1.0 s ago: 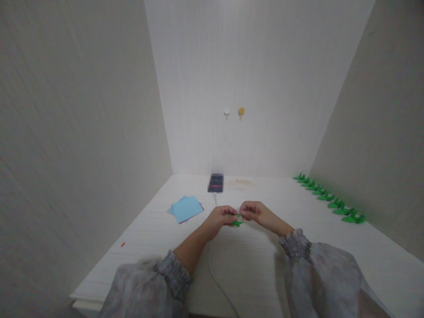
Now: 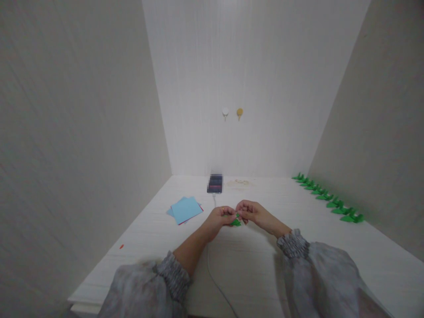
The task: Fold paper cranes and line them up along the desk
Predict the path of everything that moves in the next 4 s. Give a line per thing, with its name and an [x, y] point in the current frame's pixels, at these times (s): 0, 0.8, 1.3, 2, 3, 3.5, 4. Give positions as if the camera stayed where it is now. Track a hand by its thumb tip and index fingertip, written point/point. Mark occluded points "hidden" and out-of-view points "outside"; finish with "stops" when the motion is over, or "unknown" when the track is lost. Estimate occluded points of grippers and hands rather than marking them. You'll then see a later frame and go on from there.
green paper crane: [237, 221] [236, 218] [236, 217] [236, 212] stops
left hand: [238, 216]/[236, 216] [238, 212]/[235, 211] [238, 211]/[236, 210] [238, 211]/[233, 206] [238, 211]/[234, 206] [239, 212]/[233, 205] [238, 210]/[232, 203]
right hand: [237, 212]/[237, 213] [236, 208]/[238, 208] [237, 208]/[239, 208] [239, 205]/[238, 204] [239, 208]/[240, 213] [238, 207]/[240, 213] [238, 207]/[239, 209]

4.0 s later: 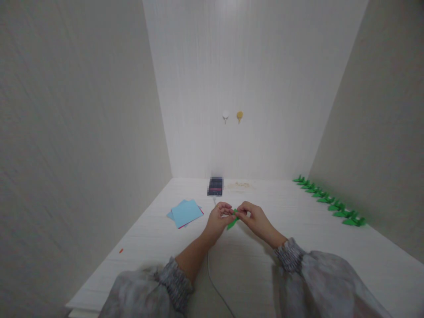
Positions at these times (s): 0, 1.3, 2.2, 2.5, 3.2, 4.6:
green paper crane: [233, 220] [235, 219] [233, 210] stops
left hand: [237, 216]/[231, 208] [237, 216]/[234, 210] [232, 211]/[229, 203] [233, 210]/[231, 215] [231, 208]/[231, 216] [230, 207]/[230, 217]

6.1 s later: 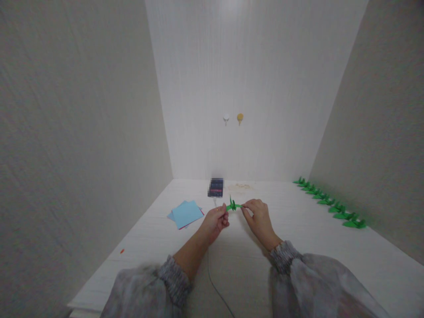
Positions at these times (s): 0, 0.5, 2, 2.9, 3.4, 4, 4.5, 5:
green paper crane: [233, 206] [235, 211] [395, 239] [390, 238] stops
left hand: [226, 204]/[226, 213] [231, 207]/[230, 216] [240, 211]/[241, 217] [244, 214]/[244, 218] stops
right hand: [242, 208]/[241, 206] [241, 208]/[242, 211] [408, 240]/[408, 240] [400, 239]/[400, 239] [399, 239]/[398, 238] [398, 240]/[399, 240] [396, 240]/[396, 239] [395, 240]/[397, 238]

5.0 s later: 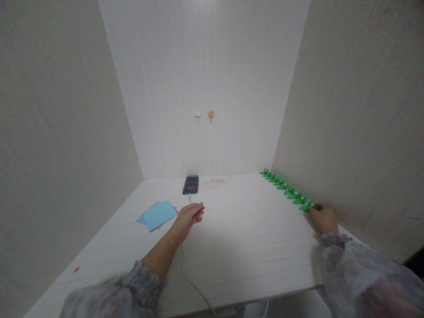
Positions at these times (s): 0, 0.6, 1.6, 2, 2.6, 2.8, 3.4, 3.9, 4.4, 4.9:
light blue paper sheet: [159, 216] [159, 216] [159, 216] [148, 217] [150, 217] [150, 216] [151, 216] [155, 210] stops
stack of origami paper: [157, 216] [157, 216] [157, 216] [144, 218] [145, 217] [144, 217] [146, 216] [146, 213] [145, 212] [136, 215]
left hand: [203, 204]/[204, 208] [203, 204]/[205, 209] [198, 205]/[197, 209] [174, 213]/[166, 208] [172, 212]/[170, 214] [170, 213]/[170, 215] [167, 220]/[171, 220] [166, 214]/[169, 214] [168, 213]/[174, 209] [161, 208]/[165, 200]
right hand: [310, 207]/[313, 206] [312, 206]/[313, 207] [267, 198]/[267, 193] [186, 215]/[183, 209] [204, 204]/[201, 205] [204, 204]/[200, 205] [203, 205]/[199, 207] [202, 207]/[198, 209] stops

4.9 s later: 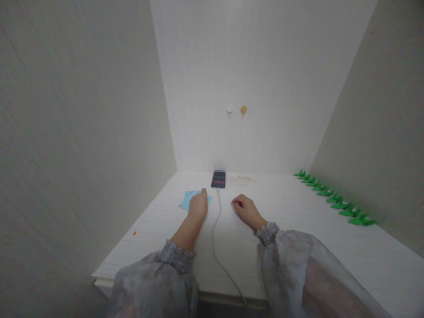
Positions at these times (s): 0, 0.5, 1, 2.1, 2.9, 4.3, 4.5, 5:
light blue paper sheet: [194, 200] [225, 191] [225, 200] [225, 206] [233, 204] stops
left hand: [201, 198]/[204, 192] [212, 190]/[208, 184] [221, 199]/[220, 199] [225, 206]/[222, 197] [229, 202]/[226, 204] stops
right hand: [236, 204]/[233, 204] [234, 194]/[230, 190] [233, 201]/[230, 200] [237, 205]/[232, 197] [235, 199]/[234, 203] [235, 198]/[236, 204] stops

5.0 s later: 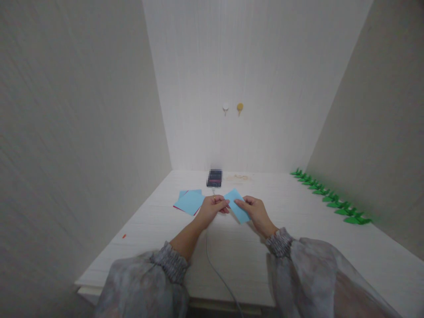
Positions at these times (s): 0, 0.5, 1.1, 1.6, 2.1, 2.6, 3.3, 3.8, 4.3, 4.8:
light blue paper sheet: [237, 206] [237, 206] [238, 207] [235, 208] [238, 213] [238, 213] [238, 213] [240, 215] [232, 211] [225, 200]
left hand: [230, 201]/[229, 206] [230, 201]/[228, 206] [218, 195]/[214, 188] [230, 200]/[228, 202] [233, 203]/[230, 206] [232, 202]/[229, 204] [233, 202]/[229, 204] [231, 200]/[230, 203] [226, 197]/[224, 201] [216, 191]/[215, 194]
right hand: [237, 200]/[241, 208] [236, 201]/[240, 208] [239, 200]/[240, 206] [235, 202]/[236, 207] [235, 202]/[234, 205] [235, 202]/[235, 204] [235, 202]/[235, 205] [236, 200]/[235, 204] [235, 189]/[231, 191] [226, 179]/[222, 180]

